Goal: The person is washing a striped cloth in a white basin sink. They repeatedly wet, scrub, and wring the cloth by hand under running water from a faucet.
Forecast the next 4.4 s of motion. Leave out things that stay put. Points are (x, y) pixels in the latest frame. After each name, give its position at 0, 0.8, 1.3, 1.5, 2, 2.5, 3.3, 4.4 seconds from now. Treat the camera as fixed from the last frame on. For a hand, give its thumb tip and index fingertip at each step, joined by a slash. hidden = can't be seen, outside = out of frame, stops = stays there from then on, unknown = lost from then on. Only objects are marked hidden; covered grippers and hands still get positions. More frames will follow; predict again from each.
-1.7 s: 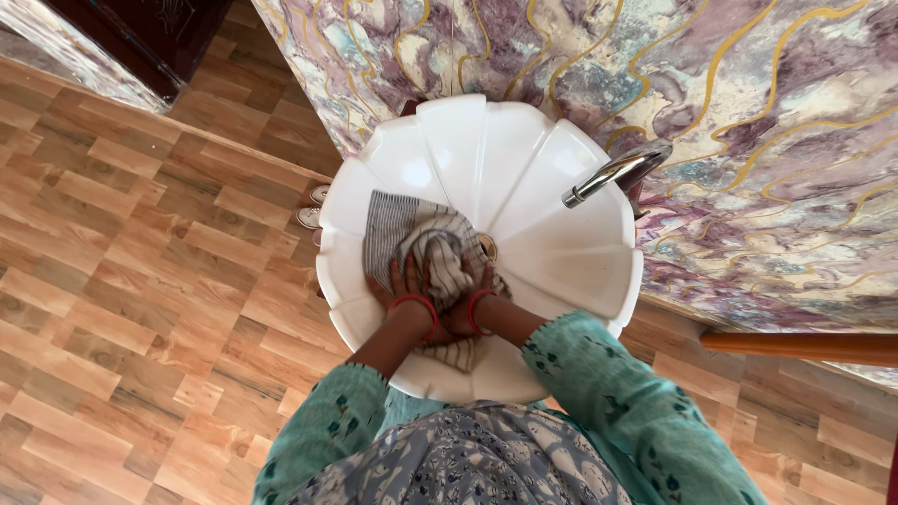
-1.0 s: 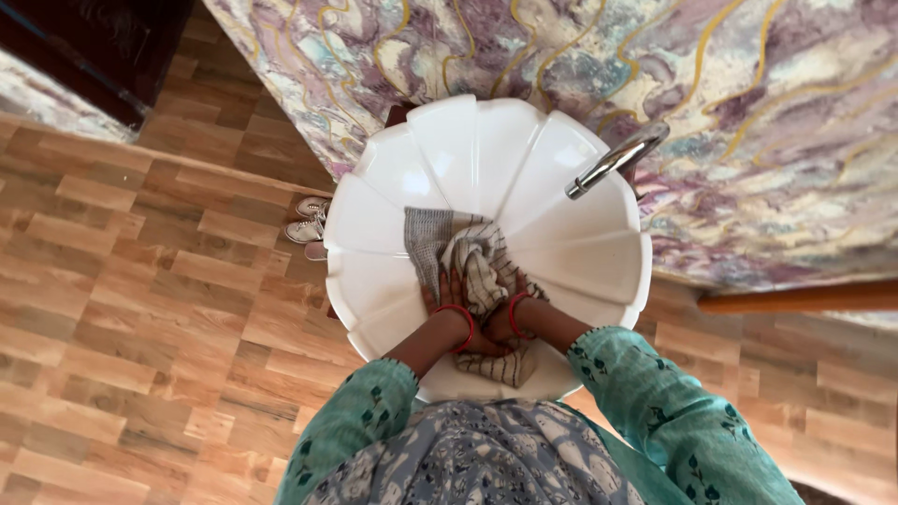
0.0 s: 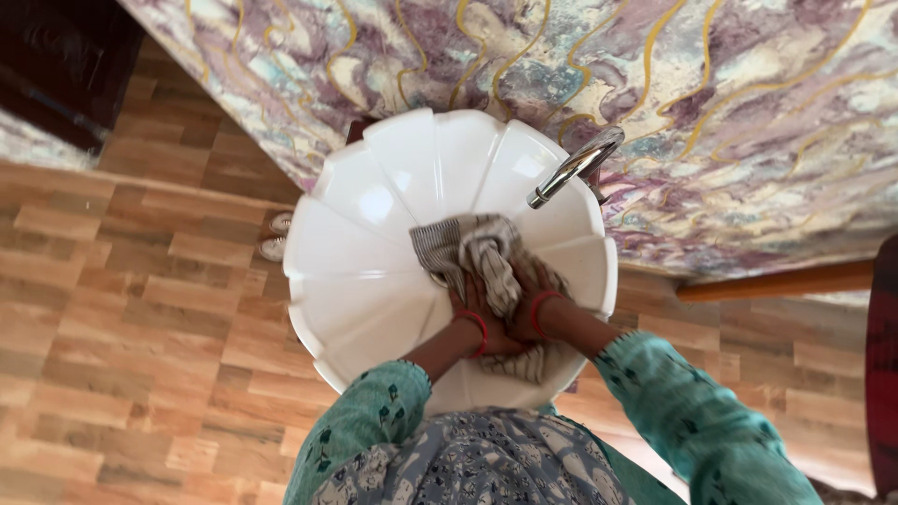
grey striped cloth: (491, 276) (512, 302) (511, 241) (511, 266) (496, 293) (486, 290) (444, 254) (415, 239)
left hand: (531, 351)/(506, 283) (560, 373)/(552, 340) (544, 311)/(519, 244) (541, 348)/(516, 288) (528, 369)/(506, 311) (514, 366)/(488, 315) (475, 337)/(442, 270) (446, 326)/(410, 259)
right hand: (509, 329)/(493, 290) (537, 352)/(543, 321) (533, 283)/(528, 250) (536, 336)/(522, 301) (514, 357)/(500, 324) (499, 357)/(486, 316) (453, 319)/(438, 291) (434, 311)/(439, 299)

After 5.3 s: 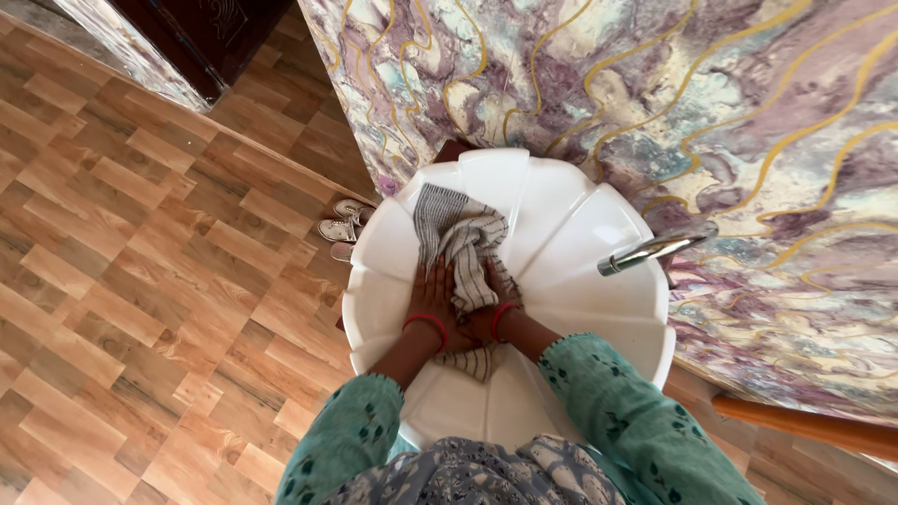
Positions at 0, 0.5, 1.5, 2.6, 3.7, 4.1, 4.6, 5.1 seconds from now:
grey striped cloth: (464, 261) (460, 302) (468, 256) (530, 319) (522, 315) (502, 313) (485, 274) (504, 216)
left hand: (479, 343)/(458, 272) (469, 399)/(451, 321) (459, 302)/(453, 259) (558, 408)/(536, 335) (536, 410)/(522, 332) (511, 402)/(489, 339) (490, 344)/(474, 294) (486, 267)/(483, 227)
right hand: (461, 327)/(464, 318) (461, 381)/(466, 379) (463, 322)/(456, 304) (542, 378)/(532, 339) (524, 386)/(519, 361) (482, 385)/(481, 340) (488, 368)/(488, 346) (495, 294)/(509, 291)

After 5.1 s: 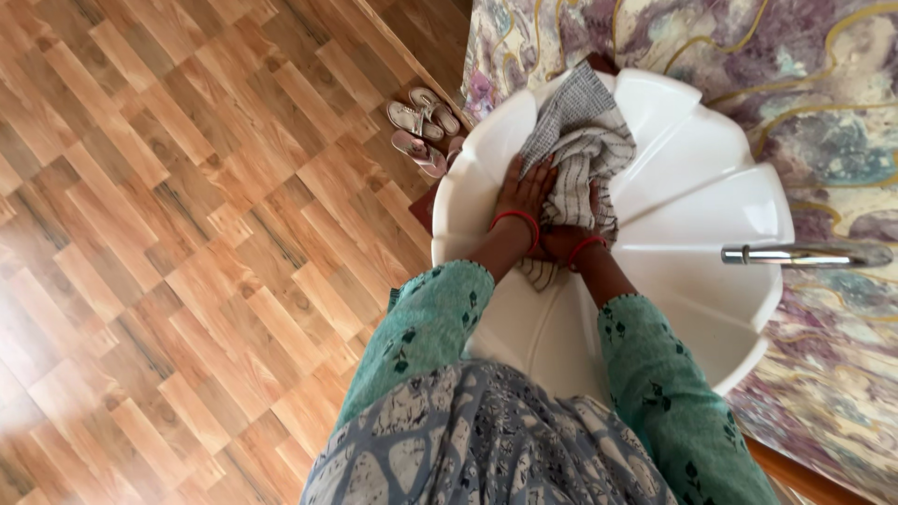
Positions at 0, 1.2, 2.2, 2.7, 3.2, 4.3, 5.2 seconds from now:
grey striped cloth: (578, 168) (558, 208) (588, 222) (589, 201) (516, 274) (538, 195) (508, 229)
left hand: (538, 214)/(554, 170) (532, 285)/(541, 204) (570, 288)/(569, 219) (551, 237)/(555, 205) (503, 367)/(502, 291) (508, 240)/(543, 177) (489, 308)/(508, 213)
right hand: (530, 244)/(542, 247) (527, 282)/(526, 278) (557, 253)/(579, 260) (556, 233)/(584, 205) (488, 331)/(500, 294) (495, 220)/(514, 179) (472, 265)/(482, 223)

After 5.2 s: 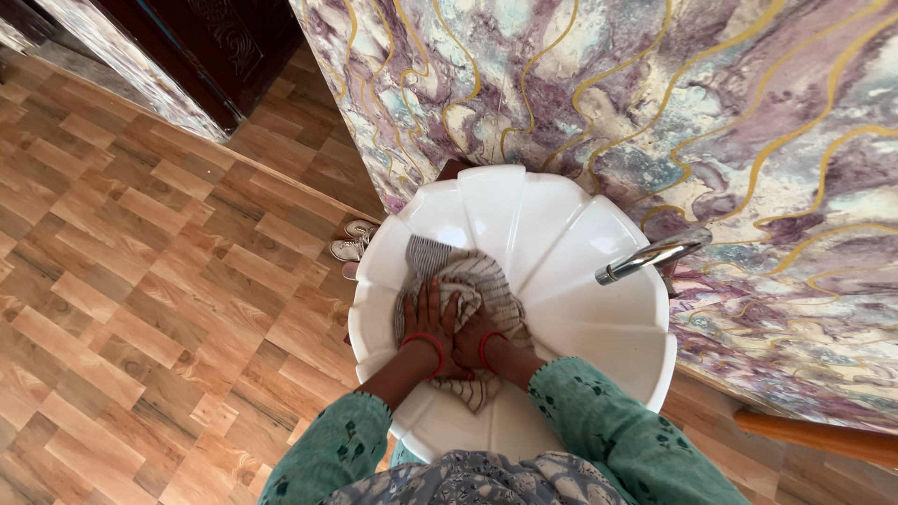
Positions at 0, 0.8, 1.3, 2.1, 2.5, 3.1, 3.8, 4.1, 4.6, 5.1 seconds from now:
grey striped cloth: (462, 303) (476, 307) (478, 323) (491, 325) (507, 370) (513, 316) (568, 344) (564, 308) (558, 327) (511, 363)
left hand: (470, 379)/(452, 291) (485, 380)/(468, 296) (487, 407)/(469, 312) (505, 404)/(485, 320) (520, 458)/(498, 365) (520, 393)/(500, 308) (591, 424)/(558, 341) (588, 381)/(560, 308) (570, 401)/(544, 327) (537, 447)/(503, 365)
right hand: (448, 347)/(443, 307) (468, 352)/(478, 338) (465, 373)/(468, 341) (496, 385)/(499, 372) (498, 425)/(512, 419) (497, 363)/(504, 343) (565, 390)/(558, 338) (564, 355)/(555, 306) (559, 387)/(550, 332) (517, 428)/(514, 403)

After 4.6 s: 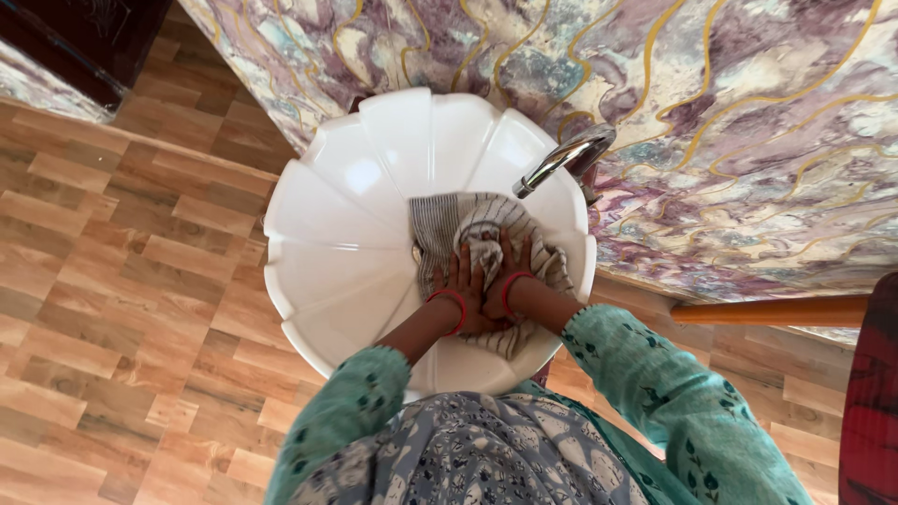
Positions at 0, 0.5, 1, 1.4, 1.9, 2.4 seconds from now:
grey striped cloth: (490, 260) (448, 304) (431, 264) (416, 307) (406, 265) (411, 260)
left hand: (508, 329)/(477, 263) (480, 378)/(441, 308) (461, 330)/(424, 259) (441, 385)/(409, 308) (434, 336)/(402, 259) (431, 333)/(407, 260)
right hand: (497, 318)/(483, 267) (462, 365)/(459, 342) (448, 313)/(461, 304) (432, 374)/(434, 360) (417, 324)/(428, 306) (426, 326)/(427, 312)

